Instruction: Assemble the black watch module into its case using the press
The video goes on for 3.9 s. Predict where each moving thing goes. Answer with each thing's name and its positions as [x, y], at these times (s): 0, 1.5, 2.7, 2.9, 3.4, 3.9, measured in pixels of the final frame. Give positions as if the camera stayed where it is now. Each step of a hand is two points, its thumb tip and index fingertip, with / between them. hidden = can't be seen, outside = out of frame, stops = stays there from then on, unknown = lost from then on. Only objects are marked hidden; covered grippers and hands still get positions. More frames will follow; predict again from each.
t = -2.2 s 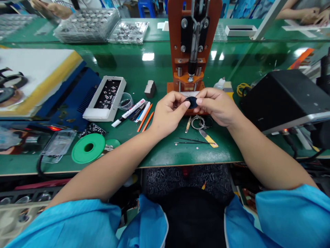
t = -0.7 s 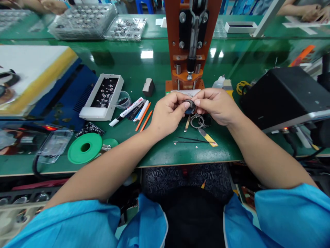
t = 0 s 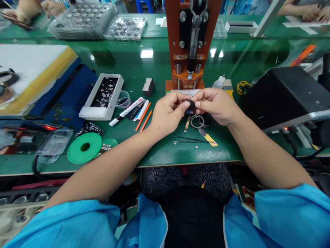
right hand: [193, 107]/[192, 104] [187, 100]/[195, 105] [192, 102]/[191, 100] stops

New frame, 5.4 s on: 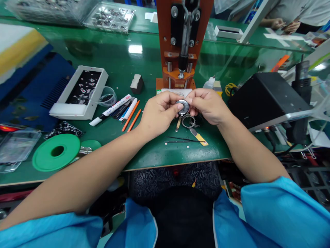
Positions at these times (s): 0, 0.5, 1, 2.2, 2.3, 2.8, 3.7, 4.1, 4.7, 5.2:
round black watch module: [183, 107] [182, 107] [181, 107] [168, 96] [169, 95] [170, 95] [169, 97] stops
black tweezers: [183, 140] [183, 140] [183, 140] [183, 140] [175, 140] [200, 116] [209, 82] [207, 90] [206, 97] [205, 98]
left hand: [184, 106]/[184, 104] [185, 106]/[183, 103] [185, 106]/[183, 104] [167, 90]/[167, 88] [171, 92]/[169, 88] [181, 101]/[172, 86] [183, 101]/[173, 88] [187, 100]/[173, 89] [184, 99]/[173, 91] [183, 100]/[174, 91]
right hand: [183, 102]/[187, 104] [184, 102]/[187, 105] [184, 102]/[187, 105] [180, 144]/[182, 138] [180, 144]/[183, 140] [186, 113]/[190, 105] [190, 82]/[187, 83] [183, 93]/[187, 93] [183, 101]/[183, 97] [183, 100]/[183, 99]

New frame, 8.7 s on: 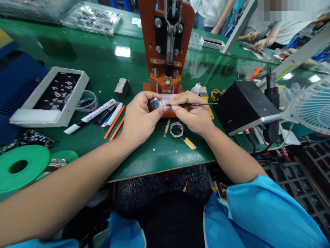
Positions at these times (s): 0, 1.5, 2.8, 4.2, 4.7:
round black watch module: [155, 105] [116, 172] hidden hidden hidden
black tweezers: [190, 105] [178, 99] [176, 109] [151, 152] [160, 150]
left hand: [168, 108]/[160, 98] [113, 176]/[116, 161] outside unknown
right hand: [173, 106]/[171, 109] [175, 91]/[172, 90] [179, 111]/[173, 109] [151, 142]/[149, 138] [167, 114]/[165, 97]

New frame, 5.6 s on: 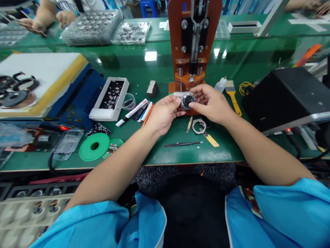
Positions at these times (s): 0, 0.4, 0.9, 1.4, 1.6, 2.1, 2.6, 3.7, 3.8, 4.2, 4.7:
black watch case: [188, 101] [188, 102] [190, 103] [189, 106] [189, 106] [189, 106] [189, 105] [194, 99] [196, 97] [196, 96] [193, 95]
left hand: [183, 98]/[180, 102] [185, 98]/[180, 102] [186, 99]/[182, 101] [183, 103]/[183, 101] [184, 103]/[184, 101] [183, 104]/[184, 103] [182, 102]/[184, 100] [183, 102]/[179, 93] [181, 101]/[178, 93] [186, 109]/[188, 105] [186, 111]/[188, 105]
right hand: [191, 106]/[189, 94] [193, 102]/[194, 99] [194, 104]/[194, 101] [194, 106]/[191, 106] [194, 105]/[191, 106] [193, 105]/[190, 106] [193, 104]/[193, 103] [192, 109]/[193, 98] [193, 106]/[194, 96] [189, 104]/[189, 94] [192, 103]/[189, 94]

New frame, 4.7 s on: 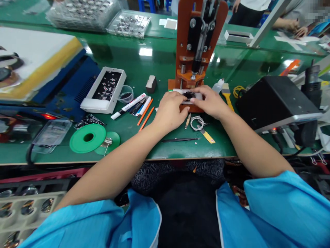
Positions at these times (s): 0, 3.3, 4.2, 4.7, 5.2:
metal press lever with red handle: [210, 12] hidden hidden [208, 4] [208, 4]

